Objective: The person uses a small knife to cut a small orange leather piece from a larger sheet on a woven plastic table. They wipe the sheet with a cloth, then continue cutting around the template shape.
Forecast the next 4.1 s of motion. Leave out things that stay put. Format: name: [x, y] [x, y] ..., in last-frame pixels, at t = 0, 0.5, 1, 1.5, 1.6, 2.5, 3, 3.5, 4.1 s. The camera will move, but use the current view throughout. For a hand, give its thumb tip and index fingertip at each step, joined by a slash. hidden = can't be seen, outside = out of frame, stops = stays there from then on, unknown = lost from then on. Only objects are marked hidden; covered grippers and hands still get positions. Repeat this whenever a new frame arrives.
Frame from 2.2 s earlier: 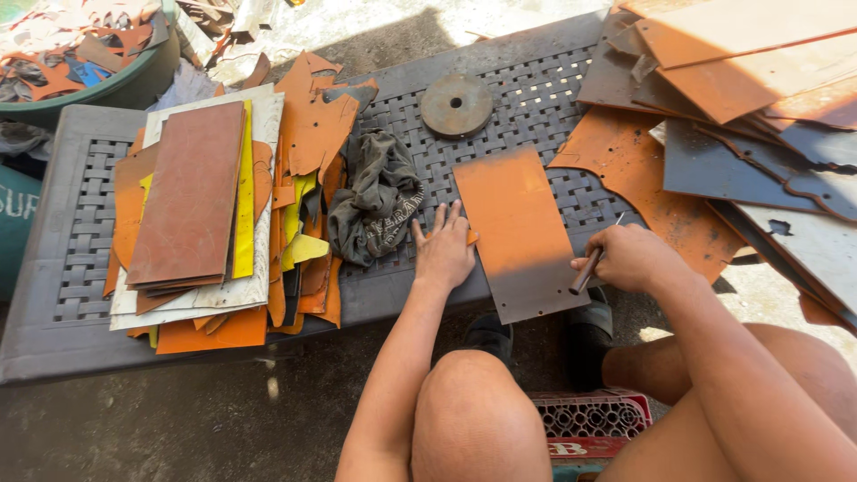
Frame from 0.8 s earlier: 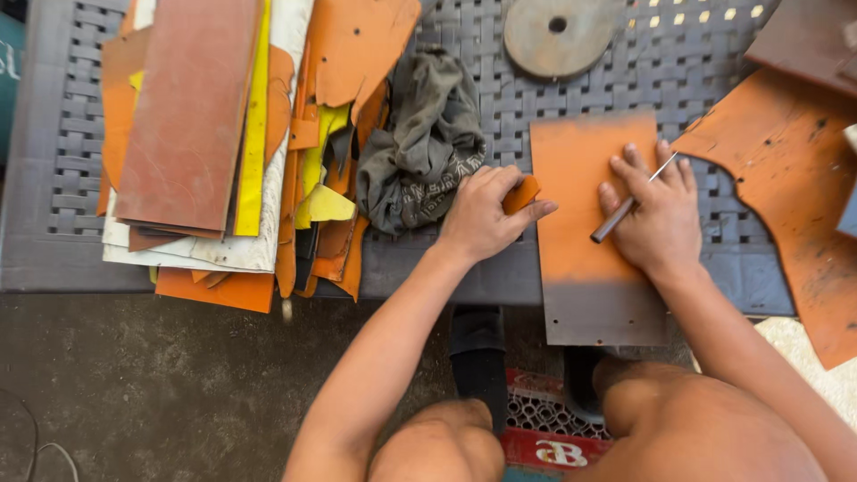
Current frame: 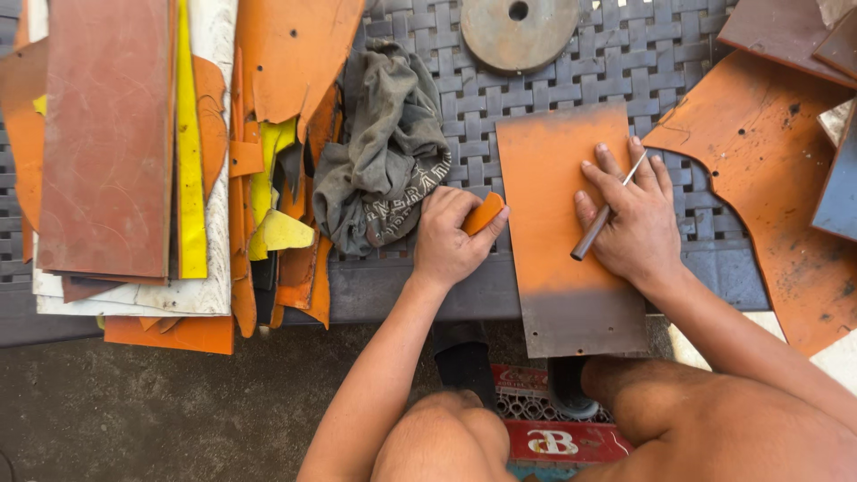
small orange curved template piece: [483, 213] [509, 175] [506, 178] [532, 160] [527, 157] [515, 148] [526, 147] stops
thin pointed knife with brown handle: [605, 210] [605, 217] [607, 217] [573, 198] [539, 173] [576, 189] stops
left hand: [508, 213]/[481, 215] [504, 215]/[526, 204] [500, 179]/[493, 132] [487, 169]/[492, 138] [479, 167]/[485, 135] [524, 173]/[518, 135] [515, 171]/[514, 140] [514, 172]/[515, 140] [498, 171]/[516, 144]
right hand: [580, 199]/[588, 168] [580, 202]/[589, 168] [583, 202]/[589, 171] [532, 206]/[569, 168] [513, 191]/[555, 158] [538, 205]/[541, 165] stops

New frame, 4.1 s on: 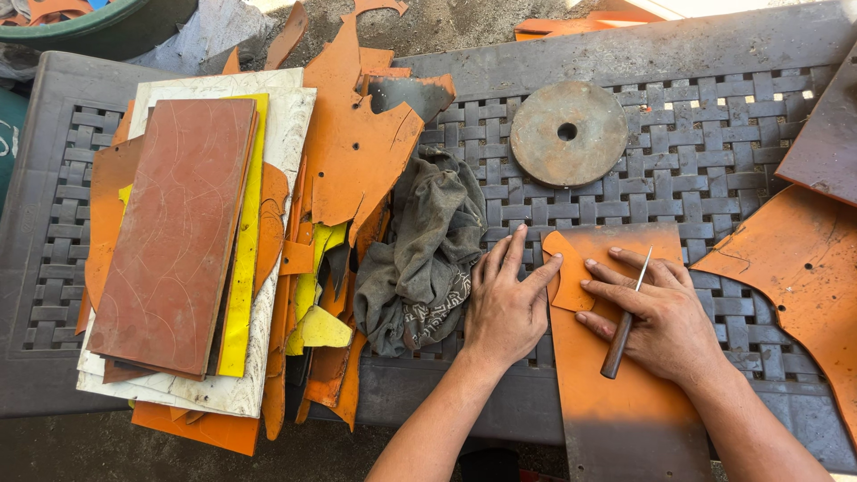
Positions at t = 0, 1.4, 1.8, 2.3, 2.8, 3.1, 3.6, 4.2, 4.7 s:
small orange curved template piece: [568, 270] [570, 268] [575, 269] [574, 268] [561, 258] [559, 262] [557, 269] [554, 276] [552, 279]
thin pointed knife with brown handle: [625, 319] [660, 231] [634, 217] [643, 281] [684, 337] [627, 359] [641, 358] [565, 203] [541, 226]
left hand: [538, 286]/[557, 261] [555, 283]/[557, 261] [555, 286]/[554, 254] [554, 282]/[548, 282] [554, 281]/[552, 281] [565, 284]/[565, 279] [574, 280]/[572, 278] [604, 311]/[595, 296] [604, 312]/[596, 300]
right hand: [581, 326]/[587, 287] [625, 216]/[600, 228] [596, 206]/[582, 224] [604, 263]/[606, 275] [635, 311]/[608, 320] [587, 331]/[579, 331] [607, 329]/[620, 339] [526, 227]/[535, 249] [507, 250]/[535, 270]

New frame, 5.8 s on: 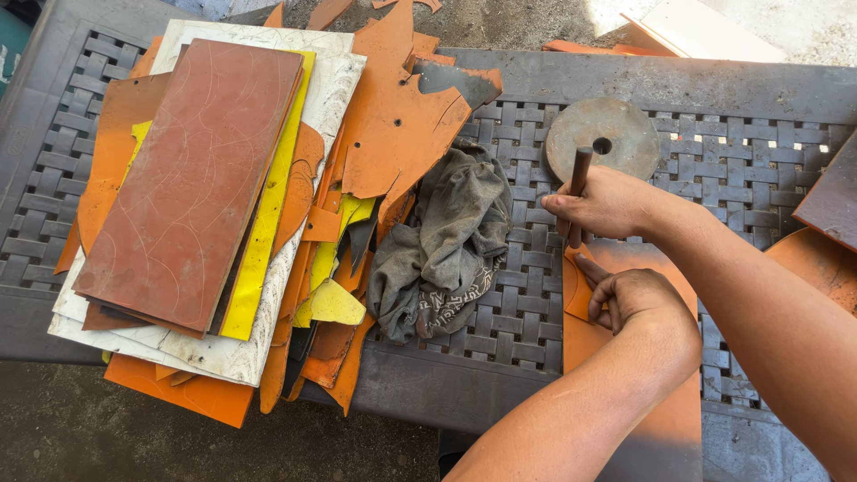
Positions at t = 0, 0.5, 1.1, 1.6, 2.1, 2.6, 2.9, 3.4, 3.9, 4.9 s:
small orange curved template piece: [578, 284] [577, 280] [568, 266] [627, 323] [598, 376] [623, 342] [634, 319] [646, 288] stops
thin pointed knife with brown handle: [577, 195] [584, 175] [707, 328] [763, 354] [711, 372] [705, 369] [701, 364] [692, 344] [689, 339] [686, 338]
left hand: [602, 320]/[593, 310] [599, 318]/[592, 310] [621, 301]/[615, 300] [632, 357]/[596, 302] [579, 346]/[599, 334] [621, 379]/[619, 331] [630, 355]/[626, 309] [642, 319]/[640, 277] [641, 317]/[637, 275] [611, 305]/[632, 273]
right hand: [544, 200]/[564, 231] [554, 190]/[572, 222] [678, 290]/[674, 284] [751, 321]/[754, 314] [700, 342]/[701, 326] [676, 346]/[683, 323] [663, 347]/[669, 315] [642, 339]/[658, 294] [639, 337]/[655, 293] [636, 336]/[651, 293]

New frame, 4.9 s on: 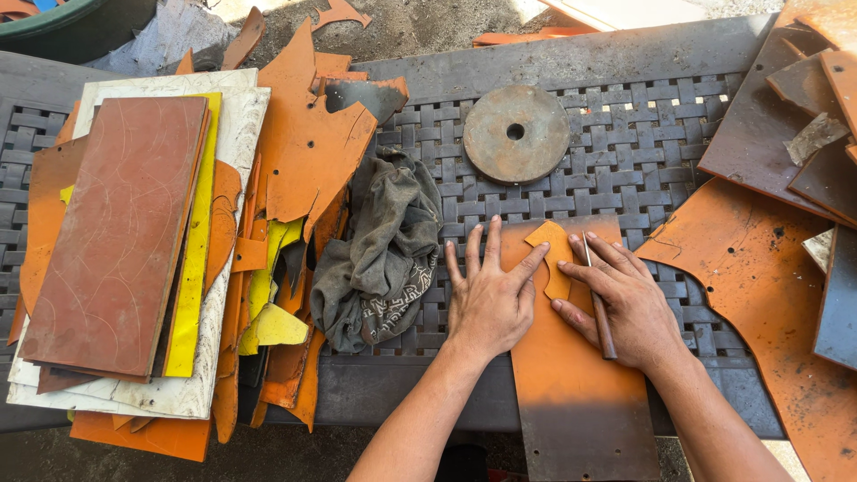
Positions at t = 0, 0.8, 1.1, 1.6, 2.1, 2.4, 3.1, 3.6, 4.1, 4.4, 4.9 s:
small orange curved template piece: [554, 258] [554, 258] [555, 258] [554, 259] [556, 256] [555, 256] [557, 255] [551, 248] [546, 240] [542, 236] [553, 278]
thin pointed knife with brown handle: [597, 300] [598, 301] [598, 301] [595, 304] [647, 210] [616, 177] [622, 329] [589, 384] [613, 371] [786, 293] [541, 222]
left hand: [531, 282]/[545, 249] [523, 284]/[546, 250] [524, 283]/[547, 251] [554, 288]/[547, 249] [544, 287]/[549, 254] [533, 288]/[548, 251] [540, 283]/[546, 257] [564, 262]/[562, 266] [573, 282]/[573, 278] [575, 289]/[578, 282] [601, 296]/[582, 278]
right hand: [554, 306]/[562, 264] [557, 306]/[563, 265] [554, 307]/[562, 265] [556, 306]/[561, 265] [608, 191]/[584, 204] [576, 175]/[570, 204] [585, 296]/[587, 314] [564, 355]/[562, 331] [582, 342]/[580, 334] [722, 230]/[691, 236] [505, 240]/[539, 255]

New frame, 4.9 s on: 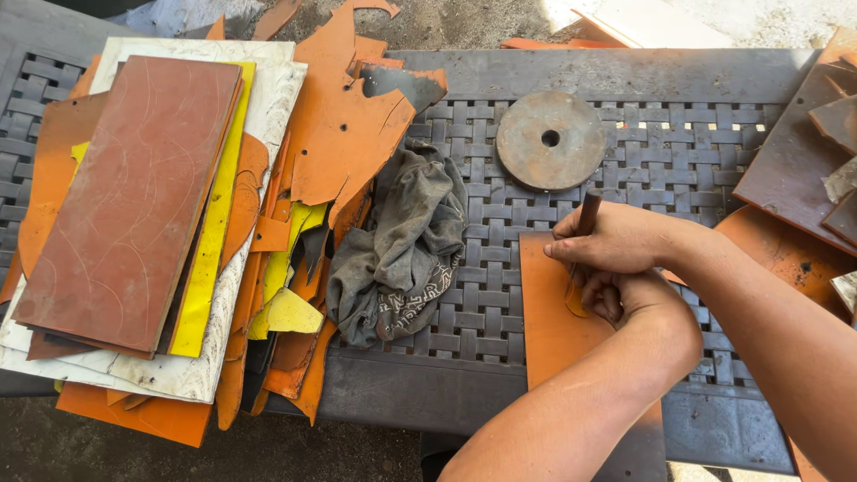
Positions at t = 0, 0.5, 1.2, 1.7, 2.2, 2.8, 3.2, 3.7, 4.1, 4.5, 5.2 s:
small orange curved template piece: [577, 291] [581, 291] [581, 275] [582, 272] [550, 306] [563, 298] [610, 264] [617, 264] stops
thin pointed knife with brown handle: [584, 234] [552, 233] [596, 190] [595, 167] [673, 321] [692, 319] [656, 320] stops
left hand: [626, 315]/[607, 295] [619, 315]/[602, 291] [598, 310]/[588, 288] [606, 313]/[595, 302] [542, 340]/[518, 299] [552, 318]/[551, 278] [614, 295]/[597, 246] [603, 285]/[602, 248] [600, 287]/[603, 252] [596, 282]/[604, 253] [583, 284]/[606, 253]
right hand: [544, 248]/[576, 268] [537, 253]/[560, 251] [561, 191]/[574, 218] [585, 188]/[612, 198] [646, 302]/[663, 286] [659, 290]/[659, 274] [623, 317]/[633, 283] stops

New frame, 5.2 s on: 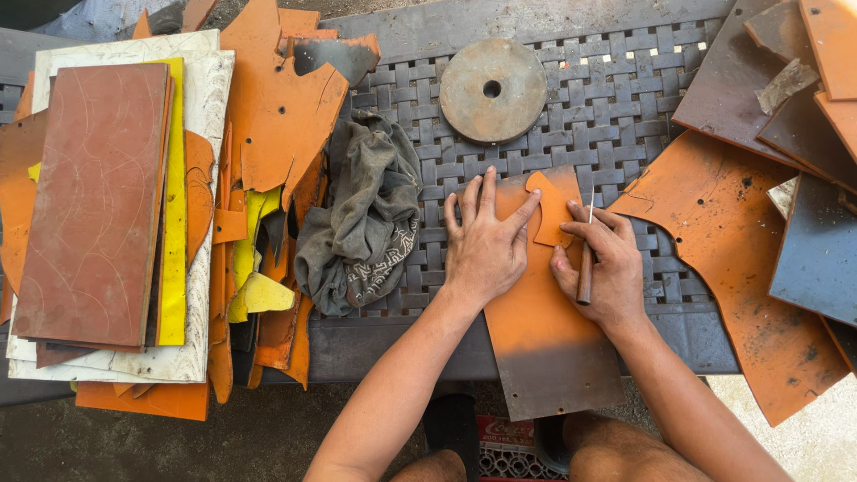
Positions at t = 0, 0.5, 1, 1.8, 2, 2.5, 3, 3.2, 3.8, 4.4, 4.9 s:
small orange curved template piece: [550, 209] [550, 209] [547, 207] [546, 195] [546, 195] [548, 195] [546, 194] [544, 192] [541, 185] [538, 169] [533, 211]
thin pointed knife with brown handle: [587, 252] [585, 252] [583, 253] [609, 152] [612, 150] [611, 165] [634, 269] [642, 272] [616, 278] [646, 274] [554, 149]
left hand: [520, 229]/[538, 196] [519, 230]/[538, 196] [549, 237]/[534, 194] [540, 234]/[540, 197] [539, 236]/[540, 196] [539, 231]/[541, 190] [533, 229]/[539, 193] [540, 213]/[534, 206] [550, 219]/[537, 213] [553, 212]/[555, 214] [579, 233]/[570, 226]

